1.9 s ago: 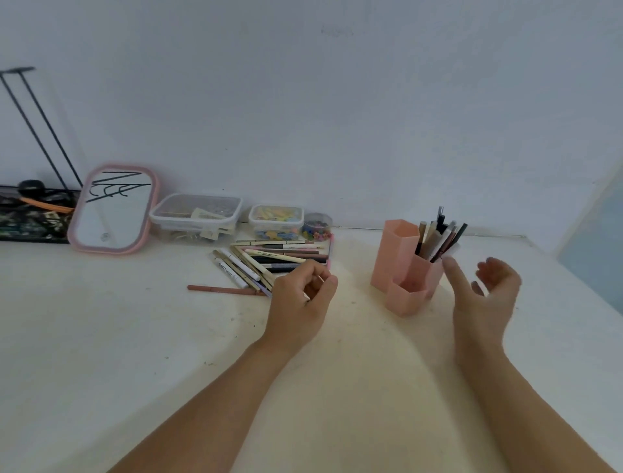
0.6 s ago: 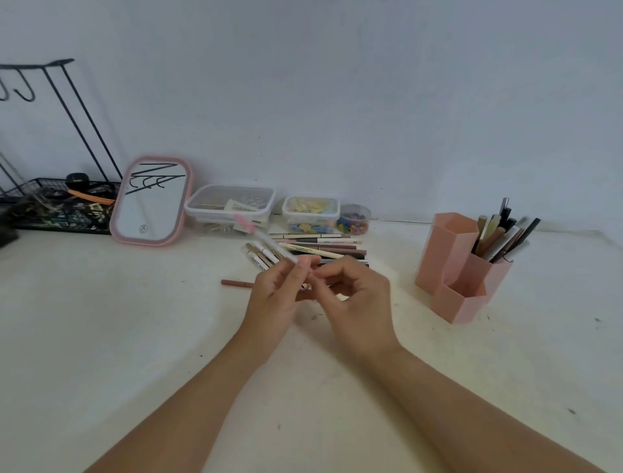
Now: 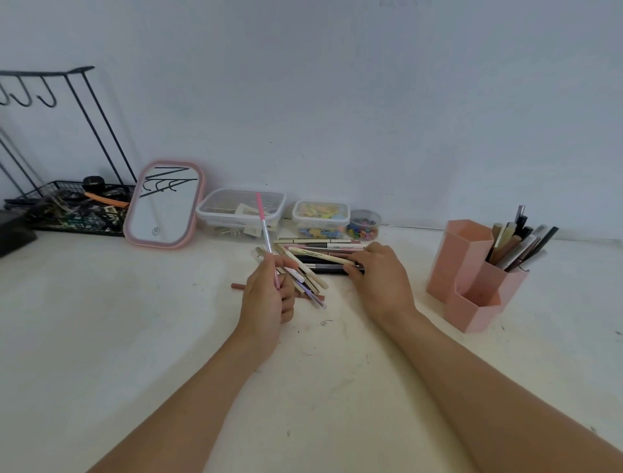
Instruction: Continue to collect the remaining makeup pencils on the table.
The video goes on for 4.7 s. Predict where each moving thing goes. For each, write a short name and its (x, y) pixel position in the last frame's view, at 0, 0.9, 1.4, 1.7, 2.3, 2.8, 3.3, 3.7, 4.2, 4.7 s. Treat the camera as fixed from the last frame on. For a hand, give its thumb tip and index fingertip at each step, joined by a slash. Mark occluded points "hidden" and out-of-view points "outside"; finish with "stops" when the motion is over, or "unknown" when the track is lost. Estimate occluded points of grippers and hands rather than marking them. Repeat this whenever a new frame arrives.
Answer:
large bunch of makeup pencils: hidden (284, 248) (268, 249) (267, 248) (279, 254) (265, 257) (270, 259) (271, 256) (270, 259) (264, 259)
silver pencil with pink cap: (267, 237) (289, 232) (267, 237) (268, 237) (266, 237) (265, 236) (276, 236) (276, 237) (276, 237) hidden
cream makeup pencil: (322, 257) (277, 243) (264, 240) (263, 241) (272, 244) (260, 240) (271, 246) (270, 244) hidden hidden
black pencil with white lettering: (346, 273) (346, 273) (349, 273) (346, 272) (292, 254) (261, 262) (260, 263) (267, 258) (263, 262) (254, 263)
slim gray-purple pencil: (341, 267) (341, 267) (341, 267) (341, 267) (341, 267) (341, 267) (340, 272) (306, 232) (275, 257) hidden
left hand: (276, 258)/(296, 270) (298, 255)/(313, 275) (279, 262)/(292, 266) (275, 256)/(291, 265) (296, 248)/(301, 263) (278, 244)/(292, 279) (293, 250)/(288, 288) (290, 248)/(294, 272) (291, 249)/(289, 286) (280, 250)/(288, 278)
right hand: (347, 262)/(347, 264) (302, 283)/(298, 282) (361, 274)/(357, 272) (377, 271)/(374, 276) (308, 278)/(305, 282) (356, 275)/(356, 268) (378, 274)/(373, 284) (323, 267)/(325, 278) (328, 271)/(325, 271) (366, 269)/(362, 267)

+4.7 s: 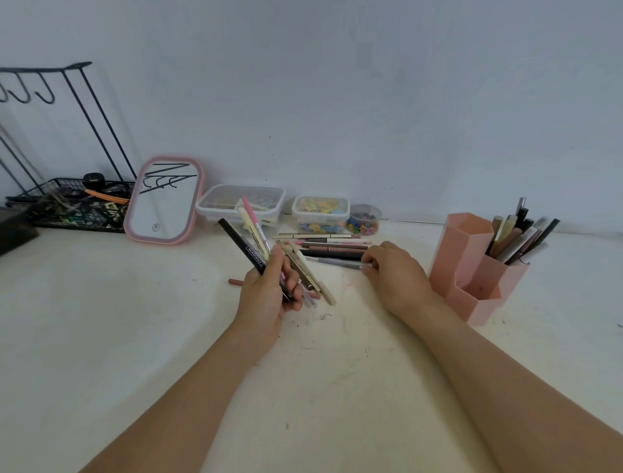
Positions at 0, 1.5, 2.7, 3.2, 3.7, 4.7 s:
silver-gray makeup pencil: (343, 263) (253, 241) (251, 241) (261, 237) (258, 235) hidden
glossy black makeup pencil: (333, 254) (344, 260) (263, 246) (268, 236) (266, 235) (255, 239)
white pencil with tan cap: (313, 277) (313, 277) hidden (327, 264) (317, 198) (259, 229)
left hand: (280, 245)/(288, 273) (284, 242)/(279, 277) (288, 254)/(286, 276) (292, 246)/(283, 279) (290, 241)/(287, 265) (284, 248)/(293, 260)
right hand: (366, 264)/(363, 262) (366, 263)/(361, 262) (330, 258)/(328, 260) (348, 272)/(347, 273) (324, 258)/(317, 260) (367, 258)/(365, 248)

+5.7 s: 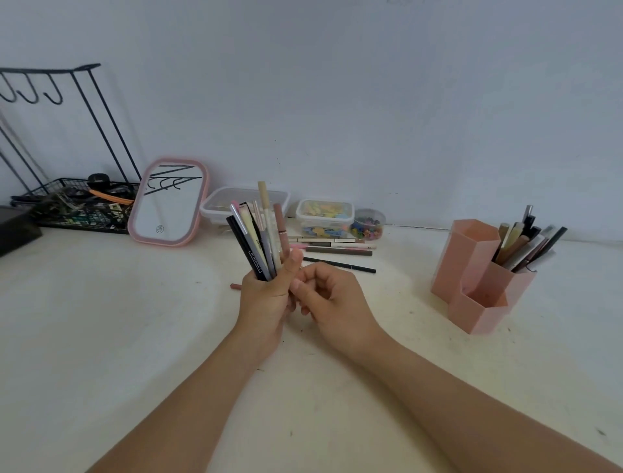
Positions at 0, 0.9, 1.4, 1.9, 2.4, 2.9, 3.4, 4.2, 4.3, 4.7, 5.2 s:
large bunch of makeup pencils: (267, 259) (253, 256) (264, 259) (263, 258) (291, 266) (273, 257) (274, 259) (275, 256) (273, 256) stops
white pencil with tan cap: (271, 229) (258, 228) (264, 228) (269, 229) (307, 236) (294, 234) (282, 232) hidden hidden hidden hidden
rose-brown makeup pencil: (284, 244) (262, 251) (271, 255) (270, 253) (305, 259) hidden hidden hidden hidden hidden hidden
white pencil with gray cap: (336, 245) (336, 245) (366, 268) (358, 242) (324, 251) (277, 244) (273, 249) (267, 245) (262, 248) (262, 244) (280, 250)
rose-brown makeup pencil: hidden hidden hidden (345, 261) (345, 261) (345, 261) (354, 263) (292, 243) (289, 246) (284, 253) hidden
dark taupe makeup pencil: (339, 251) (339, 251) (339, 251) (339, 251) (339, 251) (339, 251) (339, 251) (339, 251) (339, 251) (346, 262) (354, 274)
left hand: (304, 253)/(302, 262) (291, 248)/(285, 277) (299, 251)/(299, 279) (304, 249)/(292, 282) (346, 305)/(325, 298) (311, 264)/(302, 280) (317, 263)/(304, 283) (314, 259)/(311, 277) (321, 265)/(311, 278) (306, 260)/(309, 276) (309, 254)/(296, 277)
right hand: (295, 281)/(294, 291) (344, 248)/(344, 250) (376, 272)/(376, 259) (365, 252)/(363, 259) (323, 270)/(316, 276) (377, 266)/(374, 259) (381, 270)/(380, 270) (313, 280)/(309, 284) (309, 288)/(307, 290) (334, 273)/(332, 275) (375, 276)/(371, 277)

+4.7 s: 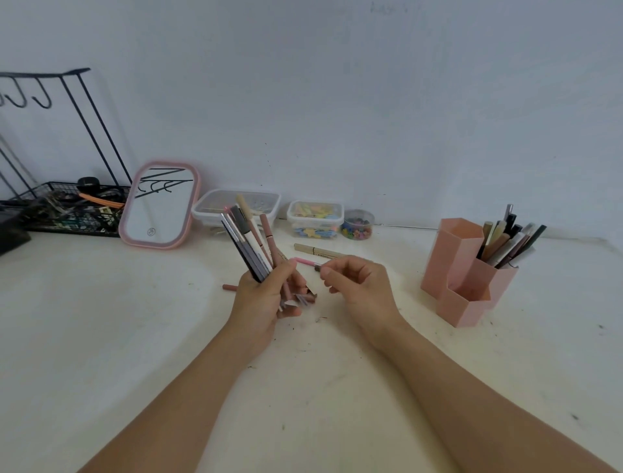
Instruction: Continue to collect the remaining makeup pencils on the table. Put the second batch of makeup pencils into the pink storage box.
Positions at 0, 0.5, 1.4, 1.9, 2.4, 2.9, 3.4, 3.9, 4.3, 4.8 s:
pink hexagonal storage box: (464, 273) (464, 273) (464, 273) (464, 273) (464, 273) (464, 273) (464, 273) (464, 273) (464, 273) (452, 274)
large bunch of makeup pencils: (260, 257) (261, 258) (259, 259) (268, 260) (246, 256) (250, 257) (291, 274) (437, 276) (457, 315) (530, 302)
white pencil with gray cap: (253, 244) (271, 249) (272, 248) hidden hidden hidden hidden hidden hidden hidden
dark taupe makeup pencil: (345, 272) (343, 273) (297, 259) (288, 260) (258, 254) (269, 254) hidden hidden hidden hidden
silver pencil with pink cap: (331, 266) (331, 266) (331, 266) (331, 266) (331, 266) (318, 236) (313, 272) (469, 299) (499, 315) (595, 308)
left hand: (296, 260)/(299, 275) (299, 254)/(287, 276) (301, 257)/(299, 265) (309, 266)/(301, 274) (278, 252)/(282, 266) (285, 250)/(288, 277) (325, 285)/(321, 297) (383, 344)/(378, 300) (449, 259)/(413, 209) (467, 266)/(449, 241)
right hand: (324, 272)/(322, 274) (364, 275)/(360, 276) (304, 280)/(303, 274) (295, 294)/(302, 291) (356, 267)/(358, 263) (350, 254)/(349, 262) (313, 315)/(314, 298) (396, 260)/(397, 282) (423, 305)/(429, 334) (489, 277)/(487, 307)

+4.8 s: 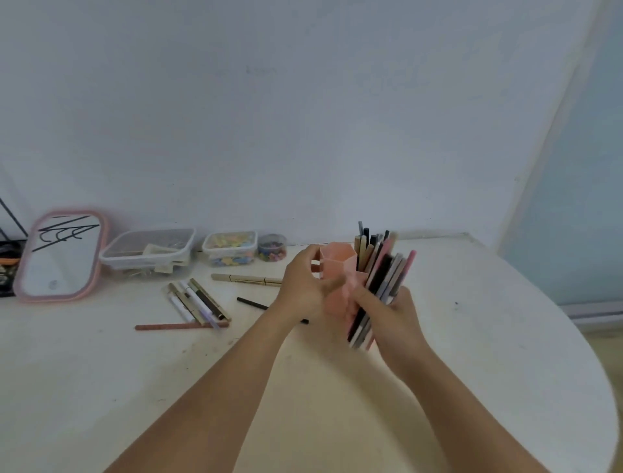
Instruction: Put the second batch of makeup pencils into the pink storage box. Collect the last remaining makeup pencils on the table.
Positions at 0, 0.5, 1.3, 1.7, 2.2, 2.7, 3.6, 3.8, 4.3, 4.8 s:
pink hexagonal storage box: (344, 281) (350, 303) (346, 305) (344, 283) (343, 276) stops
large bunch of makeup pencils: (379, 295) (342, 216) (325, 238) stops
silver pencil with pink cap: (394, 293) (357, 205) hidden hidden hidden hidden hidden hidden hidden hidden
thin black makeup pencil: (270, 309) (270, 309) (270, 309) (270, 309) (270, 307) (260, 276) (189, 280) (192, 279) (189, 273) (124, 287)
slim beige makeup pencil: (248, 278) (248, 278) (248, 278) (248, 278) (248, 278) (248, 278) (249, 276) (259, 272) (197, 276) (119, 281)
left hand: (348, 273)/(335, 254) (347, 282)/(327, 270) (339, 279)/(327, 264) (334, 275)/(313, 251) (218, 316)/(214, 316) (230, 295)/(228, 293) (189, 302)/(203, 303) (197, 293)/(211, 299) (203, 282)/(215, 287) (141, 298)/(152, 305)
right hand: (349, 280)/(351, 304) (315, 209)/(320, 226) (302, 250)/(330, 203) (336, 303)/(340, 315) (264, 311)/(274, 294) (277, 297)/(273, 302) (273, 278)/(279, 291) (272, 276)/(276, 293) (207, 309)/(204, 313) (215, 324)/(217, 326)

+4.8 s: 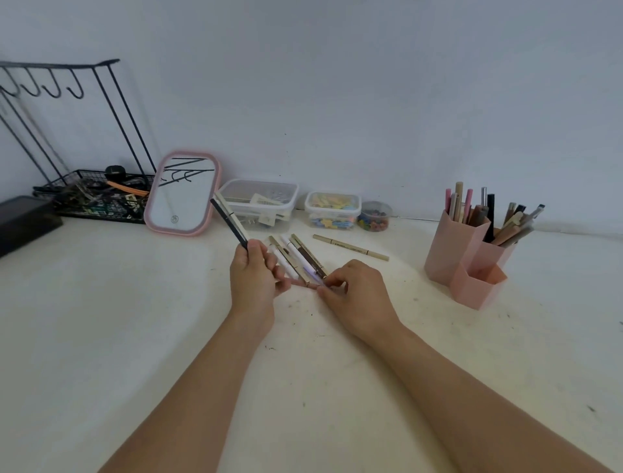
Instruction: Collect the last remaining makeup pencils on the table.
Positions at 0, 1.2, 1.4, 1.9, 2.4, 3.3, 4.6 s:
lavender makeup pencil: (304, 261) (236, 244) (238, 246) (241, 245) (246, 245) hidden hidden
dark brown pencil with cream cap: (309, 258) (309, 258) (310, 260) (312, 243) (233, 249) (226, 244) (223, 244)
white and gold makeup pencil: (289, 258) (289, 258) (289, 258) (289, 258) (289, 258) (308, 251) (216, 230)
left hand: (256, 245)/(267, 254) (251, 239)/(260, 258) (249, 244)/(262, 264) (255, 240)/(264, 258) (260, 244)/(266, 269) (248, 243)/(261, 257) (248, 243)/(256, 255)
right hand: (321, 285)/(321, 287) (323, 270)/(322, 268) (321, 271)/(323, 274) (327, 258)/(330, 271) (268, 279)/(262, 281) (326, 262)/(330, 269) (297, 260)/(300, 271)

